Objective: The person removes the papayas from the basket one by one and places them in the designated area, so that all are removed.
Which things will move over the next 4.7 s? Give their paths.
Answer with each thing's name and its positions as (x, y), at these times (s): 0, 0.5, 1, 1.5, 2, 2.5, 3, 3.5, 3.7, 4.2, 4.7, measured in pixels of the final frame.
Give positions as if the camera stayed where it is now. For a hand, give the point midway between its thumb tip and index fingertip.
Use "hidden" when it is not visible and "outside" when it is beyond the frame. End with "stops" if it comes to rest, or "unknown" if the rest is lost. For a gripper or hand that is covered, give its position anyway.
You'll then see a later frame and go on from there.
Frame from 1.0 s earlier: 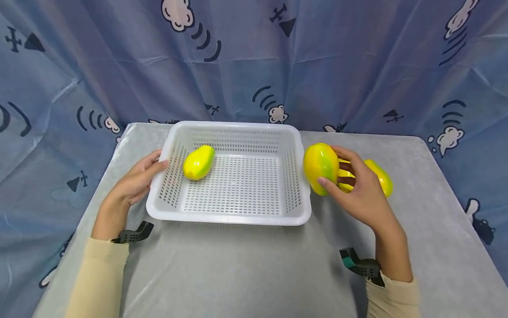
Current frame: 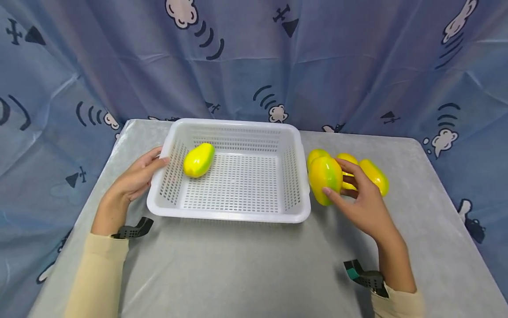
yellow-green papaya: (325, 179) (323, 188) (329, 195) (329, 201) (330, 201) (331, 204) (339, 211) stops
right hand: (338, 175) (345, 188) (345, 195) (344, 197) (344, 197) (348, 196) (354, 189) (340, 178) (338, 178) (326, 170) (312, 155)

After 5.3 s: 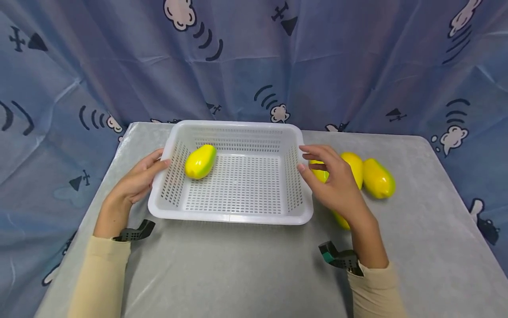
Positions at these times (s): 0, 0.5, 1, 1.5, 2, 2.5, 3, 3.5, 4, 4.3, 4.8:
right hand: (307, 158) (302, 159) (279, 151) (256, 146) (237, 157) (222, 152) (215, 156) (208, 162) stops

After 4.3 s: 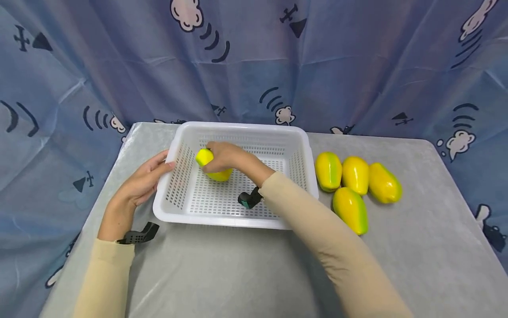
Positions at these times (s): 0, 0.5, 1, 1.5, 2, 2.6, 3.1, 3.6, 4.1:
yellow-green papaya: (214, 165) (212, 168) (212, 164) (213, 162) (226, 169) (236, 173) (257, 168) (281, 161) (312, 156)
right hand: (215, 161) (213, 162) (214, 158) (218, 159) (231, 165) (242, 169) (265, 163) (292, 154) (323, 151)

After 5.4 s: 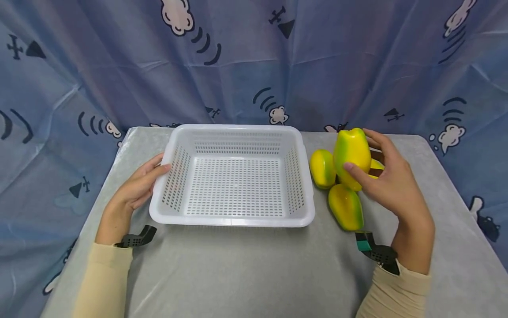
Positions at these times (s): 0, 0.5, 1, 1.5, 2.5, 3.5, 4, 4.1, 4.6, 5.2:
yellow-green papaya: (352, 158) (348, 158) (356, 164) (363, 167) (378, 179) (380, 192) (377, 198) (377, 198) (377, 203) (375, 208)
right hand: (363, 148) (359, 145) (365, 158) (374, 160) (387, 171) (387, 185) (384, 188) (384, 189) (383, 193) (380, 197)

